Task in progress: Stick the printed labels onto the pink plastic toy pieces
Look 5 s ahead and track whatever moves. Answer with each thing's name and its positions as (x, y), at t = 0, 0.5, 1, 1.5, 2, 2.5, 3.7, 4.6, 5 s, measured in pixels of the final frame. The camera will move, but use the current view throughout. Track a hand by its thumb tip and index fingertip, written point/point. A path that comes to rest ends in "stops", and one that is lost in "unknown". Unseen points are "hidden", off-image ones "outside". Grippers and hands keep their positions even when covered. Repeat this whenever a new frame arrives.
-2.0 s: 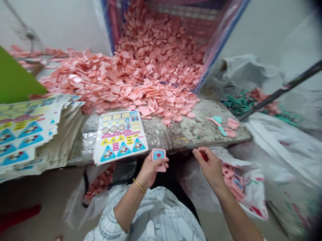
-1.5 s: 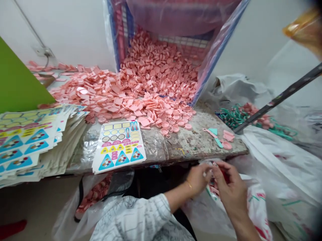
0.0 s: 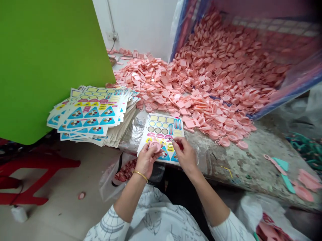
round pink toy piece: (155, 147) (151, 142) (150, 142) (151, 142) (150, 142) (150, 143) (150, 142) (149, 142) (156, 149)
round cream label with dark rim: (151, 129) (151, 129) (151, 129) (151, 129) (151, 129) (151, 129) (151, 130) (154, 131) (159, 147)
small red picking tool: (179, 143) hidden hidden hidden hidden hidden hidden (169, 130) (174, 142)
left hand: (160, 146)/(158, 144) (153, 142)/(151, 141) (153, 141)/(152, 140) (152, 142)/(152, 140) (153, 142)/(150, 141) (153, 142)/(151, 141) (153, 142)/(152, 140) (153, 142)/(152, 139) (149, 140)/(159, 143)
right hand: (173, 143)/(172, 140) (158, 130)/(157, 130) (159, 132)/(156, 132) (158, 130)/(157, 130) (159, 132)/(157, 132) (158, 131)/(157, 131) (158, 132)/(157, 133) (159, 129)/(164, 132) (165, 144)/(170, 146)

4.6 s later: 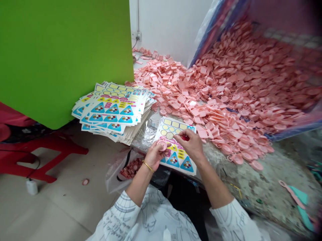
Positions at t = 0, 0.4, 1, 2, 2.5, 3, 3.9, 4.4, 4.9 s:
round pink toy piece: (163, 145) (169, 154) (169, 156) (161, 160) hidden hidden hidden hidden hidden
round pink toy piece: hidden hidden hidden hidden (230, 148) (215, 153) (167, 144) stops
round cream label with dark rim: (170, 136) (173, 153) (170, 155) (161, 159) hidden hidden hidden hidden hidden
small red picking tool: (184, 137) (189, 151) (183, 153) (176, 161) (233, 153) (226, 155) hidden hidden hidden
left hand: (166, 146)/(166, 143) (163, 144)/(172, 148) (161, 145)/(171, 149) (166, 158)/(163, 155) (145, 170)/(137, 163) (181, 162)/(181, 159) (171, 144)/(168, 142) stops
right hand: (175, 135)/(179, 138) (179, 151)/(183, 154) (174, 153)/(179, 155) (171, 158)/(175, 161) (229, 150)/(231, 146) (222, 155)/(219, 160) (178, 136)/(176, 135) (179, 138)/(176, 137) (178, 136)/(176, 135)

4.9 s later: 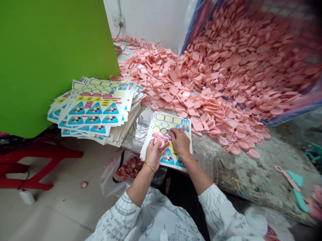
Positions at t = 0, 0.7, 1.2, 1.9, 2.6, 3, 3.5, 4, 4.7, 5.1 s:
round pink toy piece: (159, 143) (159, 144) (159, 143) (159, 142) (159, 143) (159, 143) (160, 146) (162, 150) (163, 152) (163, 152)
round cream label with dark rim: (164, 131) (164, 131) (164, 131) (164, 131) (164, 131) (163, 131) (165, 145) (162, 150) stops
left hand: (163, 142)/(160, 139) (163, 142)/(160, 140) (162, 142)/(160, 139) (163, 142)/(160, 139) (163, 142)/(161, 139) (163, 142)/(160, 139) (156, 139)/(164, 141) (153, 140)/(163, 143) (154, 142)/(164, 145) (157, 142)/(166, 146)
right hand: (171, 131)/(169, 131) (172, 132)/(169, 132) (171, 134)/(169, 133) (172, 133)/(169, 132) (172, 134)/(168, 133) (166, 127)/(170, 130) (169, 143)/(174, 143) (167, 147)/(172, 147) (167, 149)/(174, 149) (168, 149)/(174, 149)

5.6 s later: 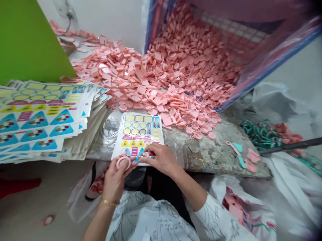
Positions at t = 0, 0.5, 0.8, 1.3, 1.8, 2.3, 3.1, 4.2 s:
round pink toy piece: (198, 135) (198, 135) (178, 150) (152, 165) (137, 149) stops
small red picking tool: (149, 154) (202, 139) (192, 144) (162, 158) (160, 138) hidden hidden hidden
left hand: (129, 159)/(126, 156) (108, 181)/(103, 180) (127, 178)/(127, 173) (154, 164)/(148, 162) (141, 147)/(136, 145) stops
right hand: (142, 157)/(145, 152) (199, 140)/(199, 137) (182, 159)/(180, 158) (159, 163)/(160, 165) (157, 137)/(156, 137) (151, 133)/(149, 132) (150, 133)/(148, 132) (151, 135)/(149, 135)

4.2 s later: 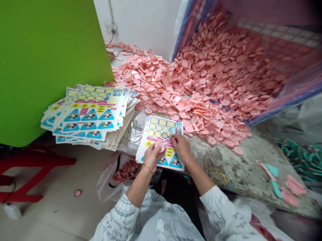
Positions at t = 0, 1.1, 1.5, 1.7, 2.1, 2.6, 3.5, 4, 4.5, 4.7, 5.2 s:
round pink toy piece: (159, 148) (159, 150) (159, 152) (160, 154) (160, 155) (161, 157) (121, 177) hidden hidden hidden hidden
printed sticker sheet: (162, 141) (162, 141) (162, 141) (162, 141) (162, 141) (162, 141) (162, 141) (167, 142) (105, 103) (84, 111) (90, 113)
round cream label with dark rim: (165, 135) (164, 143) (161, 152) (160, 153) (160, 155) (161, 156) (121, 177) hidden hidden hidden hidden
small red picking tool: hidden (178, 141) (175, 147) (174, 149) (173, 149) (173, 150) (187, 145) (193, 149) (200, 163) (201, 155) (188, 147)
left hand: (163, 147)/(160, 145) (157, 145)/(159, 144) (155, 145)/(160, 147) (156, 147)/(160, 147) (157, 148)/(160, 148) (158, 150)/(161, 150) (129, 174)/(122, 170) (145, 149)/(141, 140) (85, 101)/(83, 101) (78, 99)/(66, 97) (167, 162)/(168, 157)
right hand: (172, 138)/(170, 138) (169, 142)/(174, 145) (165, 150)/(171, 151) (164, 151)/(170, 152) (164, 153)/(170, 153) (164, 153)/(171, 155) (179, 143)/(186, 141) (188, 144)/(188, 145) (192, 157)/(187, 156) (197, 151)/(193, 150) (191, 131)/(187, 123)

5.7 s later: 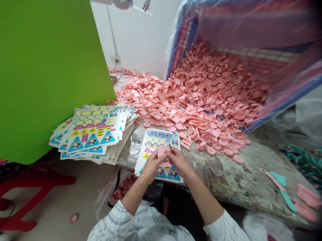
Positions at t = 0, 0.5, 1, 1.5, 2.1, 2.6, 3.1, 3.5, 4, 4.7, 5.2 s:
pink square toy piece: (164, 155) (152, 148) (152, 148) (152, 148) (153, 148) (155, 151) (157, 152) (155, 155) (133, 186) hidden hidden
blue label with red heart: (152, 133) (152, 133) (152, 133) (151, 133) (156, 143) (155, 146) (155, 147) (155, 150) (133, 181) hidden hidden
pink square toy piece: hidden hidden hidden hidden hidden hidden hidden hidden hidden (189, 153) (187, 161)
small red picking tool: (170, 148) hidden hidden hidden (170, 144) (169, 148) (170, 149) (168, 154) (193, 149) (195, 161) (192, 174)
left hand: (166, 154)/(165, 149) (155, 146)/(154, 143) (154, 147)/(154, 143) (154, 146)/(154, 143) (146, 142)/(156, 143) (146, 143)/(157, 144) (150, 143)/(158, 144) (154, 147)/(156, 147) (140, 179)/(136, 177) (126, 186)/(125, 185) (169, 164)/(174, 163)
right hand: (166, 149)/(164, 149) (159, 134)/(158, 133) (159, 135)/(158, 135) (155, 134)/(159, 136) (162, 142)/(168, 147) (160, 146)/(166, 151) (161, 148)/(166, 152) (159, 152)/(164, 155) (188, 146)/(191, 145) (190, 157)/(190, 155) (185, 175)/(184, 170)

